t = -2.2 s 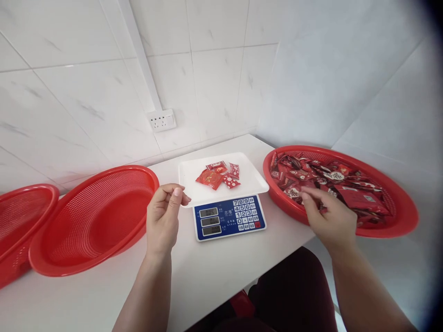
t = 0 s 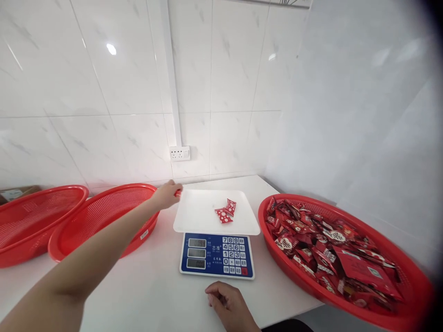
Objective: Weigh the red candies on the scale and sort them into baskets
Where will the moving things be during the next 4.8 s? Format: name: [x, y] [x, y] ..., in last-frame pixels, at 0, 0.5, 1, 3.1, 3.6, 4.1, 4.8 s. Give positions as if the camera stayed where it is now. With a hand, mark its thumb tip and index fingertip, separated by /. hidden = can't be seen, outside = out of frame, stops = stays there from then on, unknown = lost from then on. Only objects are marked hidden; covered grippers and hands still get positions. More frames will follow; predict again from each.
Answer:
long red and white candy: [178, 191] [160, 204] [142, 217] stops
small orange-red candy: [178, 195] [153, 209] [129, 223] stops
red polka-dot candy packet: [224, 216] [224, 216] [226, 212] hidden [113, 233] stops
red polka-dot candy packet: [230, 207] [230, 207] [233, 204] [142, 212] stops
left hand: [179, 197]/[182, 195] [172, 202]/[171, 199] [241, 214]/[236, 207] [165, 202]/[169, 195] [163, 202]/[163, 195] [166, 204]/[166, 198] [166, 204]/[166, 198]
right hand: [209, 295]/[204, 296] [209, 295]/[204, 297] [210, 292]/[204, 293] [291, 253]/[287, 233] [292, 207]/[293, 207] unknown

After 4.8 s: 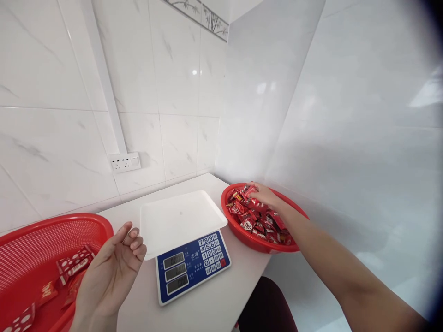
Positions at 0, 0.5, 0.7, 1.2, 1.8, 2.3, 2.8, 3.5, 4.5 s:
square red candy packet: [248, 193] [254, 188] [251, 183] [188, 211] [175, 241] [185, 213] [190, 207] [179, 211] [179, 211]
small dark red candy: hidden hidden hidden hidden hidden [198, 224] [194, 215] stops
red floral candy packet: hidden hidden hidden [184, 236] [167, 251] [144, 241] [131, 244] [150, 247] [164, 237]
red and black candy packet: hidden hidden [243, 183] [176, 209] [157, 232] [131, 228] [116, 227] [141, 230] [216, 260]
left hand: [130, 233]/[129, 225] [133, 233]/[131, 226] [147, 234]/[148, 226] [187, 243]/[184, 225] [159, 230]/[166, 224] [130, 228]/[132, 227] [111, 230]/[117, 225] [142, 230]/[147, 227] [165, 241]/[163, 231]
right hand: [249, 196]/[245, 186] [252, 190]/[250, 180] [249, 187]/[247, 176] [187, 217]/[186, 200] [177, 248]/[164, 230] [183, 219]/[181, 204] [186, 209]/[191, 193] [184, 216]/[182, 208] [216, 249]/[215, 257]

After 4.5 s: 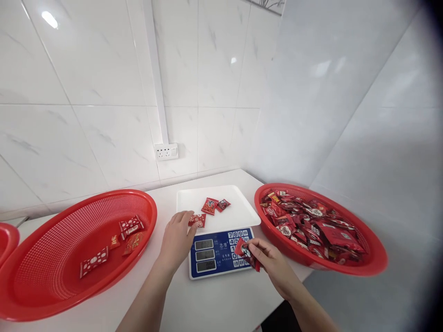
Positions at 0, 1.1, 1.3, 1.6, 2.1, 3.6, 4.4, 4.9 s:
red floral candy packet: [197, 220] [214, 212] stops
red and black candy packet: [248, 254] [244, 267] [228, 237] [203, 224] [196, 225] [184, 219] [192, 228] [203, 241]
maroon candy packet with white label: hidden hidden hidden hidden [292, 200] [232, 206] stops
red candy packet with white pattern: hidden hidden hidden hidden hidden [257, 259] [257, 314] [257, 312]
left hand: [199, 223]/[198, 214] [241, 254]/[240, 257] [222, 232]/[221, 233] [200, 224]/[202, 221] [195, 224]/[195, 220] [174, 217]/[181, 218] [191, 228]/[194, 220] [204, 232]/[207, 238]
right hand: [249, 243]/[246, 251] [254, 263]/[248, 260] [287, 226]/[279, 221] [300, 223]/[289, 209] [298, 196]/[291, 194] [246, 236]/[240, 235] [231, 299]/[216, 290] [230, 289]/[219, 290]

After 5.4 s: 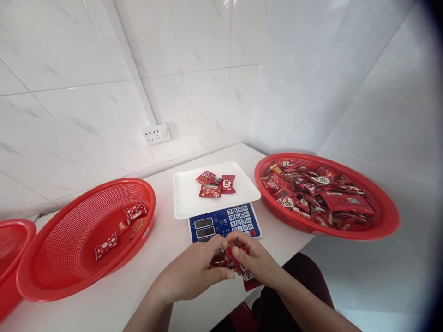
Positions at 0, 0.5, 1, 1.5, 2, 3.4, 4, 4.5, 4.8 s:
red and black candy packet: [221, 257] [219, 247] [187, 225] [150, 220] [152, 220] [188, 239] [195, 238] [195, 236] [196, 234]
red candy packet with white pattern: [244, 267] [232, 248] [223, 200] [208, 188] [208, 188] [215, 184] hidden hidden hidden
left hand: [232, 270]/[228, 261] [236, 256]/[232, 255] [199, 223]/[198, 216] [157, 209]/[158, 204] [164, 211]/[162, 217] [182, 219]/[193, 213] [194, 220]/[198, 212] [199, 219]/[200, 212] [200, 220]/[200, 212]
right hand: [236, 244]/[227, 244] [248, 238]/[245, 220] [232, 193]/[235, 206] [214, 265]/[222, 275] [210, 275]/[219, 285] [220, 183]/[212, 181] [295, 180]/[280, 177] [284, 181]/[276, 179] [291, 188]/[284, 184]

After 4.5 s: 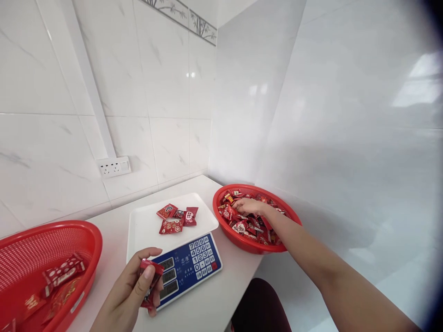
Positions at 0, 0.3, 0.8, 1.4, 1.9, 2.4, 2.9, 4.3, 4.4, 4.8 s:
red and black candy packet: [150, 281] [152, 280] [148, 276] [125, 278] [87, 267] [194, 307] [209, 305] [153, 273] stops
small red and yellow candy: [228, 197] [229, 197] [215, 192] hidden hidden hidden hidden hidden hidden hidden
left hand: [156, 259]/[159, 252] [157, 261]/[159, 252] [154, 261]/[157, 254] [128, 260]/[133, 248] [106, 259]/[79, 236] [200, 321]/[196, 263] [214, 314]/[209, 268] [160, 262]/[153, 240] stops
right hand: [236, 210]/[231, 209] [241, 216]/[236, 213] [210, 196]/[214, 195] [191, 226]/[189, 226] [180, 331]/outside [206, 306]/[199, 321] [211, 300]/[210, 313] [250, 197]/[250, 193] [251, 196]/[252, 194] [242, 188]/[240, 186]

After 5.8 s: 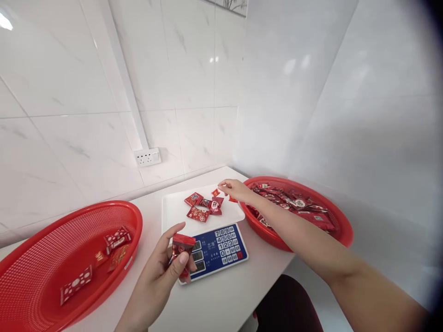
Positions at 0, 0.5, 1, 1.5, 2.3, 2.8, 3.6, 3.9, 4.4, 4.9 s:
red floral candy packet: [198, 214] [198, 214] [198, 214] [198, 214] [198, 214] [198, 214] [198, 214] [198, 214] [160, 211] [131, 244]
red and black candy packet: [183, 252] [138, 240] [169, 242] [216, 293] [205, 300] stops
small red and yellow candy: [216, 192] [208, 218] stops
red plastic mesh basket: outside outside outside outside outside outside [110, 237] [107, 242] stops
left hand: [185, 246]/[181, 225] [137, 236]/[139, 214] [176, 255]/[180, 240] [228, 309]/[224, 263] [86, 266]/[65, 257] [26, 263]/outside [131, 260]/[133, 236] [198, 228]/[197, 213] [162, 213]/[170, 208] [203, 207]/[204, 199]
right hand: [220, 186]/[220, 188] [253, 207]/[249, 202] [246, 242]/[240, 243] [214, 293]/[218, 324] [206, 303]/[213, 328] [207, 302]/[213, 328] [207, 301]/[212, 327] [206, 302]/[212, 329] [208, 302]/[210, 326] [208, 303]/[210, 324]

